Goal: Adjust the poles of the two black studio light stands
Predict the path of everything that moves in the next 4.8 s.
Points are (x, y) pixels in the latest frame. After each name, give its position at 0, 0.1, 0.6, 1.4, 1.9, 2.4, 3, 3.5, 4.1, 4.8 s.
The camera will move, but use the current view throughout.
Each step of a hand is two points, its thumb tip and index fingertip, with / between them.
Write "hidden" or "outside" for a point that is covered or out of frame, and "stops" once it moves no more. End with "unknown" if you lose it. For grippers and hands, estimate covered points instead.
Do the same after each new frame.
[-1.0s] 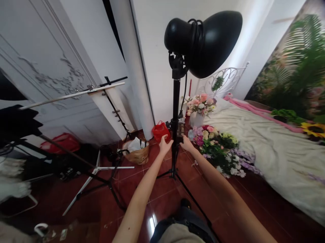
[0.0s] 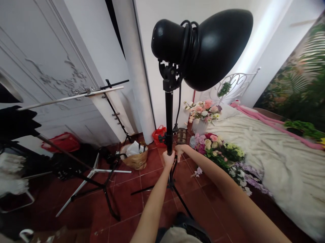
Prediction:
right hand: (178, 161)/(177, 155) (179, 162)/(178, 156) (178, 164)/(175, 153) (179, 162)/(179, 157) (178, 159)/(177, 157) (175, 159)/(174, 157) (176, 156)/(173, 152) (179, 159)/(175, 151) (181, 162)/(177, 154) (169, 153)/(176, 141)

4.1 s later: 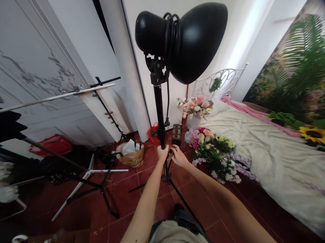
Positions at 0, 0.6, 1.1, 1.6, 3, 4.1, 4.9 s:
black light stand with dome reflector lamp: (159, 111) (161, 111) (162, 110) (162, 105) (163, 132) stops
right hand: (174, 156)/(171, 149) (161, 147)/(168, 135) (157, 135)/(159, 128) (155, 130)/(160, 123) (164, 154)/(165, 146) (171, 150)/(171, 148) (171, 152)/(169, 150)

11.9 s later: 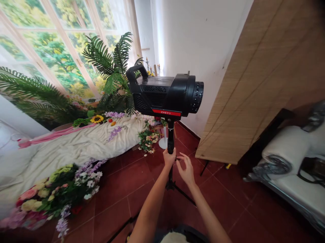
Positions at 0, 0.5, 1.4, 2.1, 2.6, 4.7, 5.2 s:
black light stand with red-labelled LED light: (171, 134) (171, 134) (170, 134) (170, 134) (170, 134) (173, 150) hidden
left hand: (175, 149)/(174, 151) (175, 148)/(174, 151) (175, 149)/(174, 151) (175, 149)/(174, 153) (175, 148)/(174, 152) outside unknown

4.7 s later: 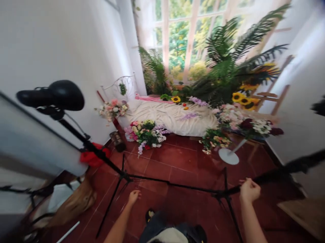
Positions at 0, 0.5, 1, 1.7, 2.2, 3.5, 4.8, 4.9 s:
black light stand with dome reflector lamp: (85, 143) (81, 139) stops
left hand: (142, 189)/(141, 192) (96, 149)/(94, 150) (95, 149)/(96, 150) stops

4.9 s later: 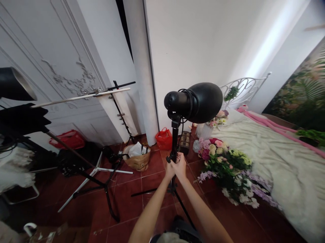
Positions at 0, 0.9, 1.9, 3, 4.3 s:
black light stand with dome reflector lamp: (174, 140) (175, 122) stops
right hand: (170, 158)/(175, 154) (172, 150)/(173, 140) (171, 147)/(174, 138) (181, 164)/(178, 160) (179, 158)/(178, 163)

